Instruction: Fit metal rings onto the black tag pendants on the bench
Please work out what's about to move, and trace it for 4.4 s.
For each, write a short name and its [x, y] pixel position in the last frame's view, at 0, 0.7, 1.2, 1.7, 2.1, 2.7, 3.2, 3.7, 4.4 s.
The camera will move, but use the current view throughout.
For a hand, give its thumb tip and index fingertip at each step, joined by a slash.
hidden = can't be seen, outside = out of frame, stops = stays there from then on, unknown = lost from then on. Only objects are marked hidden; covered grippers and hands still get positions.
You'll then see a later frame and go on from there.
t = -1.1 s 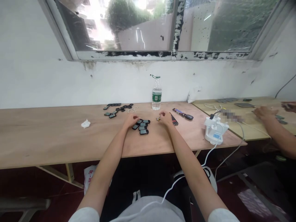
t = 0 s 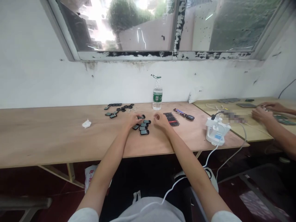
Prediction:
black tag pendant: [142, 117] [149, 117] [147, 116] [139, 119] hidden hidden hidden hidden hidden
left hand: [142, 120]/[142, 118] [148, 120]/[147, 121] [147, 118]/[147, 119] [140, 119]/[139, 120] [144, 120]/[147, 121] [149, 122]/[149, 122] [148, 122]/[150, 123] [147, 122]/[148, 123] [144, 125]/[142, 126]

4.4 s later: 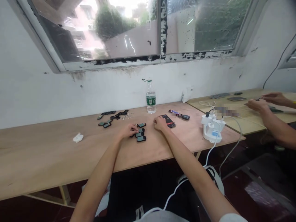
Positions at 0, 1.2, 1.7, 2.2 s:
left hand: [140, 132]/[138, 133] [146, 131]/[147, 131] [145, 130]/[145, 131] [141, 135]/[140, 135]
right hand: [155, 124]/[154, 123] [148, 127]/[148, 129] [156, 121]/[153, 120] [158, 124]/[155, 123]

